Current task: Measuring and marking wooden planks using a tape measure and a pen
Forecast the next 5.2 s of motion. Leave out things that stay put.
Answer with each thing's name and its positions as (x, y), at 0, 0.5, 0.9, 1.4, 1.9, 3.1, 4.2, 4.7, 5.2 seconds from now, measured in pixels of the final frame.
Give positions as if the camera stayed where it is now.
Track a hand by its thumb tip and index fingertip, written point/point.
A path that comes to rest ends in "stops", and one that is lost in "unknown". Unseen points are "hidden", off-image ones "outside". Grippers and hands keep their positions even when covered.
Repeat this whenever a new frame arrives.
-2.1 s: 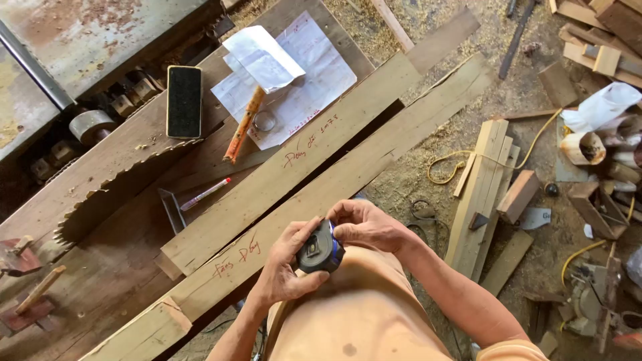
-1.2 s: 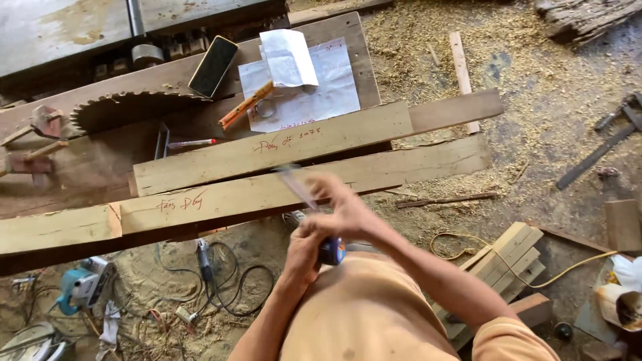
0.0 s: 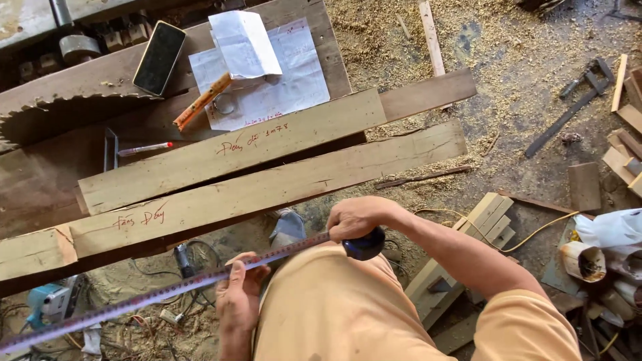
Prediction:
blue and black tape measure: (363, 243) (361, 237) (369, 233) (304, 244) (285, 245) (279, 228) (301, 224) stops
left hand: (238, 264)/(251, 257) (187, 276)/(200, 274) (148, 271)/(169, 277) (296, 206)/(304, 218) (303, 220)/(289, 240) (325, 196)/(299, 221) (321, 192)/(305, 213) (325, 190)/(313, 211) (324, 190)/(312, 210)
right hand: (335, 235)/(344, 241) (339, 230)/(347, 227) (345, 227)/(349, 230) (313, 211)/(290, 193) (377, 175)/(364, 180) (451, 161)/(450, 168) (453, 143)/(457, 152) stops

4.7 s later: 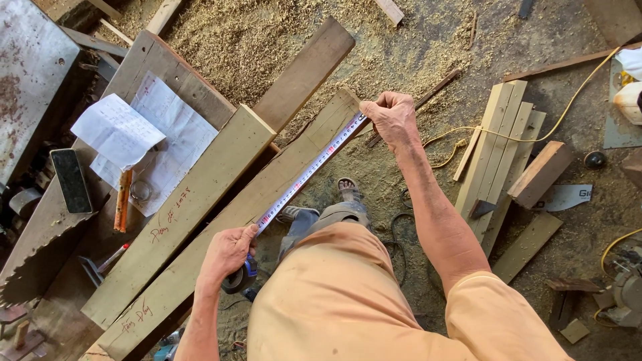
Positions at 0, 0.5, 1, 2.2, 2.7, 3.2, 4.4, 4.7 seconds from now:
blue and black tape measure: (239, 276) (240, 274) (239, 274) (224, 359) stops
left hand: (256, 226)/(258, 249) (255, 226)/(258, 248) (255, 226)/(256, 246) (240, 315)/(242, 330) stops
right hand: (361, 105)/(371, 113) (359, 103)/(367, 112) (360, 106)/(368, 116) (241, 302)/(241, 295) (242, 308)/(261, 309) (245, 303)/(255, 300) (246, 301)/(259, 297) (247, 301)/(263, 297)

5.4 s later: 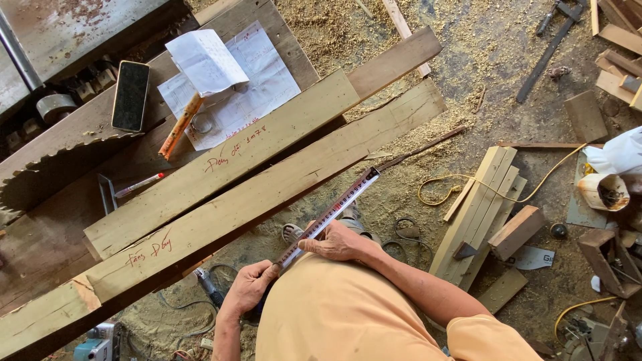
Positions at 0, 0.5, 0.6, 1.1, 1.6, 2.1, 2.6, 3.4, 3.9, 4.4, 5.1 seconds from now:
blue and black tape measure: (256, 303) (255, 302) (255, 302) (254, 301) (254, 301) (254, 302) (254, 301) (254, 301) (252, 299) (264, 230) (387, 205)
left hand: (278, 266)/(270, 282) (278, 265)/(270, 281) (278, 265)/(269, 281) (277, 264)/(267, 280) (277, 264)/(266, 281) (277, 265)/(266, 281) (277, 265)/(268, 281) (277, 264)/(266, 281) (272, 261)/(263, 279) (225, 214)/(241, 209) outside
right hand: (300, 243)/(311, 246) (299, 241)/(312, 245) (299, 241)/(312, 245) (297, 240)/(308, 244) (297, 241)/(308, 243) (298, 241)/(308, 244) (298, 240)/(308, 243) (298, 239)/(307, 242) (297, 241)/(295, 243) (270, 234)/(248, 207) (363, 207)/(367, 216)

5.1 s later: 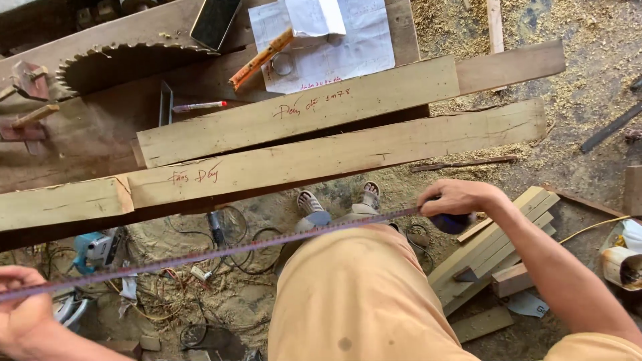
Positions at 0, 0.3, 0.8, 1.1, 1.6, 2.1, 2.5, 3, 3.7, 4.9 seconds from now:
blue and black tape measure: (451, 218) (435, 228) (495, 223) (484, 240) (456, 238) (447, 242) (442, 240) (428, 225) (449, 207) (477, 202)
left hand: outside (234, 236)/(252, 231) (14, 243)/(14, 248) (119, 228)/(126, 229) (212, 220)/(223, 218) (210, 215)/(223, 213) (213, 216)/(223, 218) (201, 228)/(201, 223) (255, 251)/(269, 237) (165, 255)/(185, 254)
right hand: (424, 211)/(421, 219) (400, 221)/(401, 232) (463, 213)/(468, 225) (447, 229)/(458, 240) (424, 227)/(430, 235) (417, 226)/(410, 229) (411, 225)/(404, 223) (406, 224)/(401, 208) (420, 214)/(414, 197) (439, 209)/(443, 189)

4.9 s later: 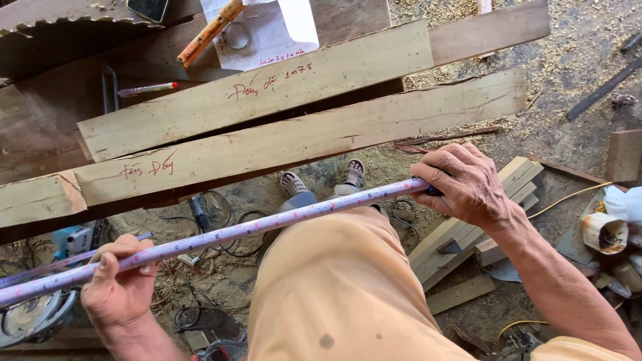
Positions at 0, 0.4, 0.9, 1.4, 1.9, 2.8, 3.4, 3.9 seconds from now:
blue and black tape measure: (446, 183) (450, 182) (447, 176) (454, 169) (423, 169) (437, 154) (328, 148) (254, 165)
left hand: (107, 259)/(134, 256) (107, 263)/(131, 260) (50, 284)/(60, 289) (63, 284)/(74, 272) (227, 228)/(237, 218) (217, 212)/(225, 206) (231, 162)/(237, 157) (225, 166)/(229, 164)
right hand: (408, 192)/(412, 169) (411, 191)/(415, 171) (417, 187)/(414, 161) (421, 167)/(414, 154) (390, 172)/(383, 158) (411, 159)/(403, 143) (306, 155)/(295, 133) (194, 152)/(194, 128)

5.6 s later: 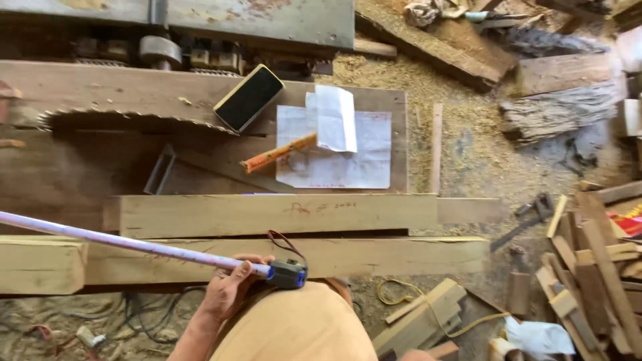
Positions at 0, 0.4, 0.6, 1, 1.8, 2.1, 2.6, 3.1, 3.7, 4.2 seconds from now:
white pen with red end: hidden hidden (406, 249) (362, 221) (361, 224) (359, 225) (331, 214) (308, 226) (279, 240) (322, 235)
left hand: (252, 261)/(261, 258) (255, 260)/(265, 257) (254, 261)/(264, 258) (255, 261)/(263, 257) (254, 261)/(263, 258) (255, 261)/(263, 258) (254, 260)/(263, 258) (250, 253)/(269, 252) (259, 246)/(268, 239) (263, 241)/(267, 241)

